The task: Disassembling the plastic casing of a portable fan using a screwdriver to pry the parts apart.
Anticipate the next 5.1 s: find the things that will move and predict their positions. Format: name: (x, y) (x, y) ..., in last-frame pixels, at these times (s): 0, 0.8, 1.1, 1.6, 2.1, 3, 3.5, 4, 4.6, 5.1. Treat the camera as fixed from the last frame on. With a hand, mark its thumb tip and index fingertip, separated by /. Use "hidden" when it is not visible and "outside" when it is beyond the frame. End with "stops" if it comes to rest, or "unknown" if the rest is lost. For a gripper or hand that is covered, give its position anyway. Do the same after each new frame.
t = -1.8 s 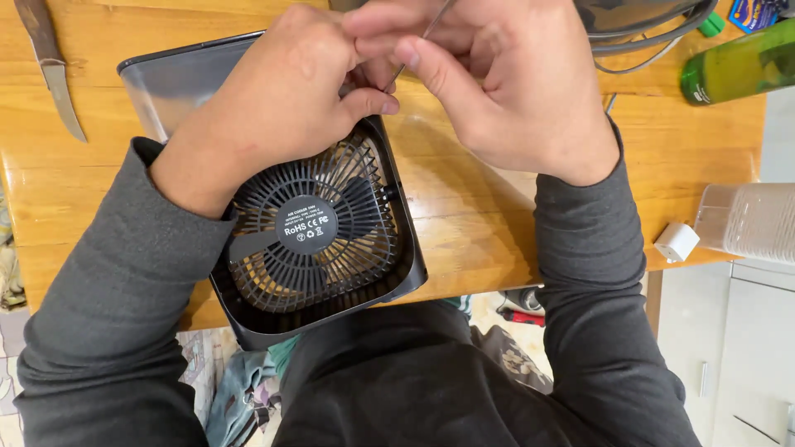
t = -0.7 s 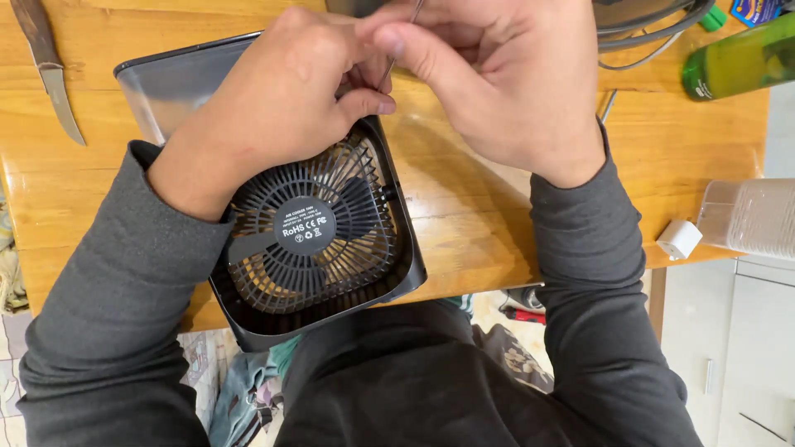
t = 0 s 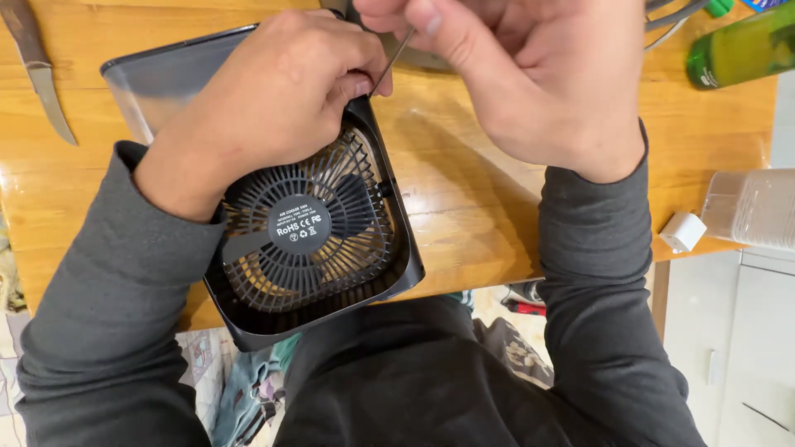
yellow and red screwdriver: (405, 41) (416, 14) (408, 11) (400, 11) (435, 10) (448, 14) (472, 32) (496, 17) (554, 139) (504, 149)
left hand: (352, 78)/(373, 95) (351, 79)/(369, 95) (352, 77)/(373, 84) (356, 78)/(369, 94) (358, 78)/(370, 92) (356, 80)/(365, 87) (350, 79)/(368, 88) (358, 80)/(371, 95) (351, 81)/(368, 96) (331, 68)/(355, 83)
right hand: (419, 10)/outside (375, 45)/(377, 57) (381, 40)/(360, 50) (375, 44)/(358, 32) (399, 51)/(387, 73) (390, 54)/(415, 90) (419, 70)/(412, 68) (431, 36)/(472, 73) (456, 159)/(486, 198) (420, 161)/(432, 185)

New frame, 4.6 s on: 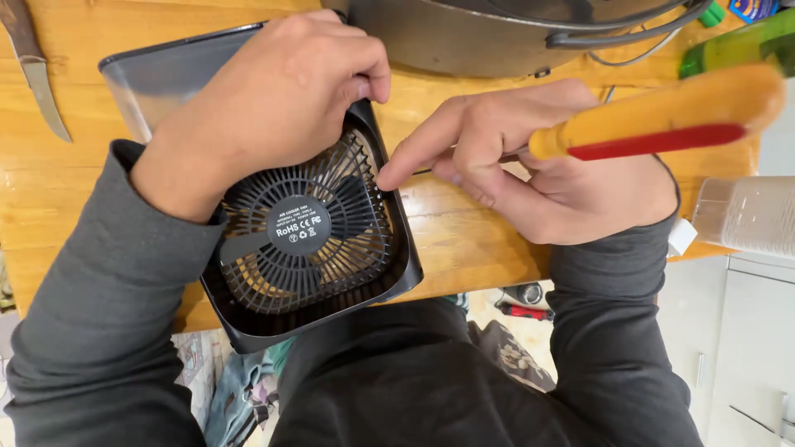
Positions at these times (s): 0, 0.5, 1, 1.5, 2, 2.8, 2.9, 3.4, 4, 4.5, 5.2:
black portable fan with translucent tank: (278, 192) (268, 186) (254, 170) (254, 170) (254, 170) (254, 170) (254, 170) (254, 170) (254, 170) (249, 166) (250, 164)
yellow and red screwdriver: (553, 142) (504, 151) (440, 96) (412, 91) (415, 66) (407, 84) (406, 82) (435, 63) (416, 84) (439, 82) (425, 70)
left hand: (350, 82)/(368, 97) (331, 68)/(355, 84) (330, 29)/(343, 76) (389, 19)/(390, 53) (389, 43)/(390, 59) (406, 94)/(407, 84) (407, 96)/(409, 84) (409, 113)/(412, 85) (424, 120)/(433, 68) (394, 154)/(368, 131) (400, 157)/(360, 124)
right hand: (456, 160)/(485, 199) (420, 162)/(432, 186) (383, 134)/(398, 128) (380, 129)/(383, 118) (411, 95)/(401, 108) (423, 115)/(495, 26) (417, 98)/(487, 20) (407, 90)/outside (397, 133)/(412, 108) (395, 110)/(406, 102) (375, 103)/(414, 99)

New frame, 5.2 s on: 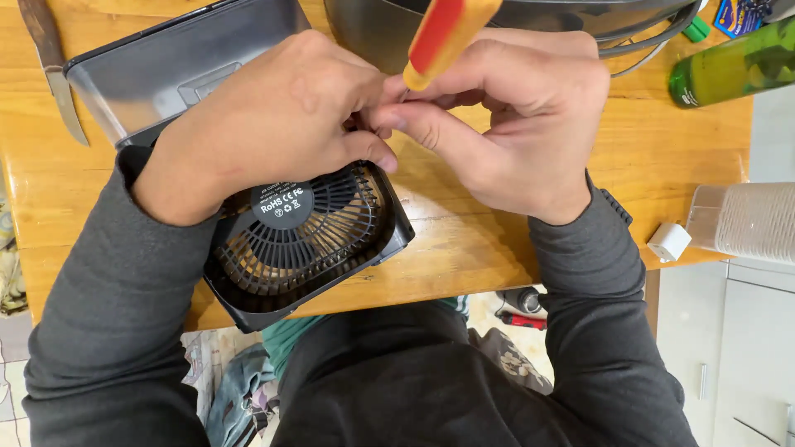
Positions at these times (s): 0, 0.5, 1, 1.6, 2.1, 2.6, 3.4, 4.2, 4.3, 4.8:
yellow and red screwdriver: (420, 75) (434, 81) (446, 96) (431, 101) (432, 96) (440, 97) (434, 81) (445, 104) (450, 102) (456, 83)
left hand: (398, 159)/(360, 127) (393, 152)/(360, 125) (392, 151)/(360, 127) (385, 149)/(377, 128) (394, 151)/(372, 124) (393, 144)/(415, 111) (398, 149)/(396, 105) (402, 147)/(373, 120) (406, 148)/(370, 123) (400, 149)/(368, 114)
right hand: (373, 105)/(410, 101) (399, 96)/(386, 98) (397, 111)/(387, 112) (394, 121)/(391, 115) (387, 120)/(381, 111) (406, 119)/(382, 133) (399, 111)/(378, 110) (394, 118)/(388, 138) (395, 118)/(385, 138) (390, 115)/(385, 110)

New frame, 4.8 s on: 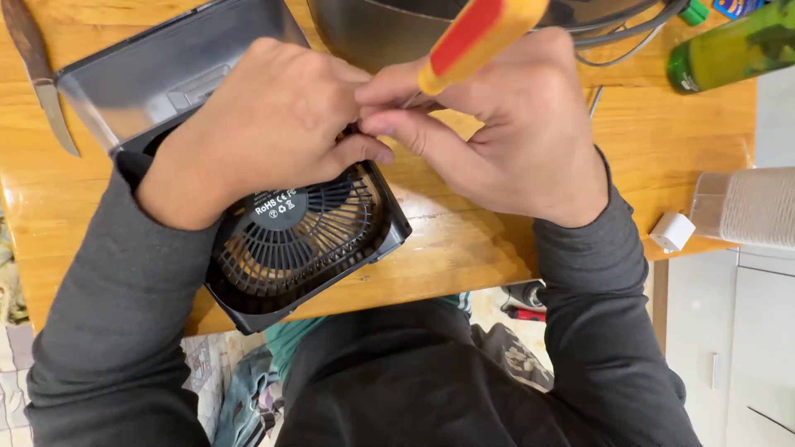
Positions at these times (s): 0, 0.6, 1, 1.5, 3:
yellow and red screwdriver: (435, 77) (441, 67) (436, 78) (441, 85) (615, 62)
left hand: (390, 147)/(357, 113) (398, 157)/(347, 116) (399, 160)/(350, 111) (399, 156)/(364, 107) (366, 139)/(362, 145)
right hand: (370, 112)/(366, 107) (376, 104)/(368, 104) (377, 107)/(365, 102) (372, 111)/(360, 103) (483, 122)/(454, 125)

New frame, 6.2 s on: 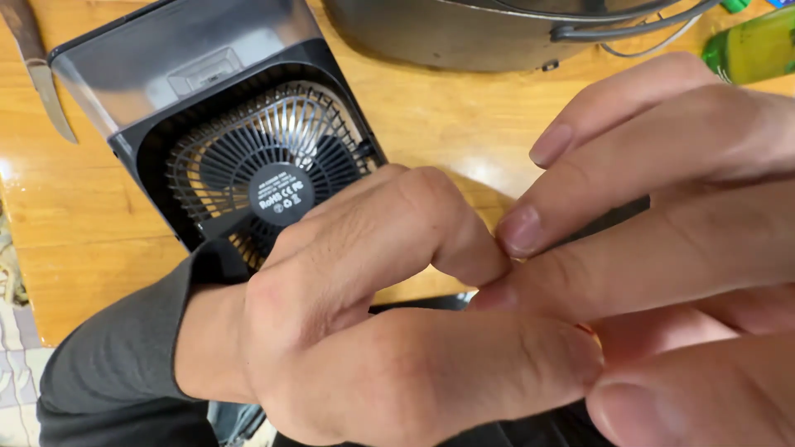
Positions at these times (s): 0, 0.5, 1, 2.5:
yellow and red screwdriver: (547, 292) (532, 281) (524, 286) (555, 326)
left hand: (538, 302)/(557, 320) (515, 307)/(588, 325) (540, 304)/(591, 315) (506, 287)/(597, 279)

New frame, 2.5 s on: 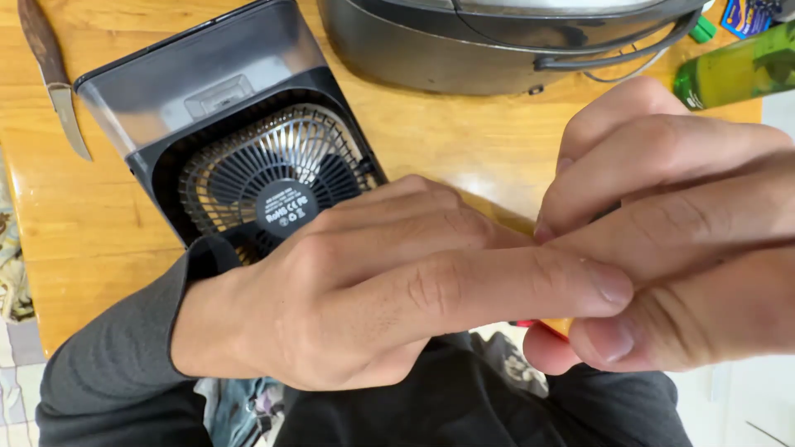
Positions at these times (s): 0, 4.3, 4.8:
yellow and red screwdriver: (547, 325) (550, 354) (558, 375)
left hand: (499, 288)/(580, 278) (502, 339)/(560, 267) (487, 340)/(550, 254)

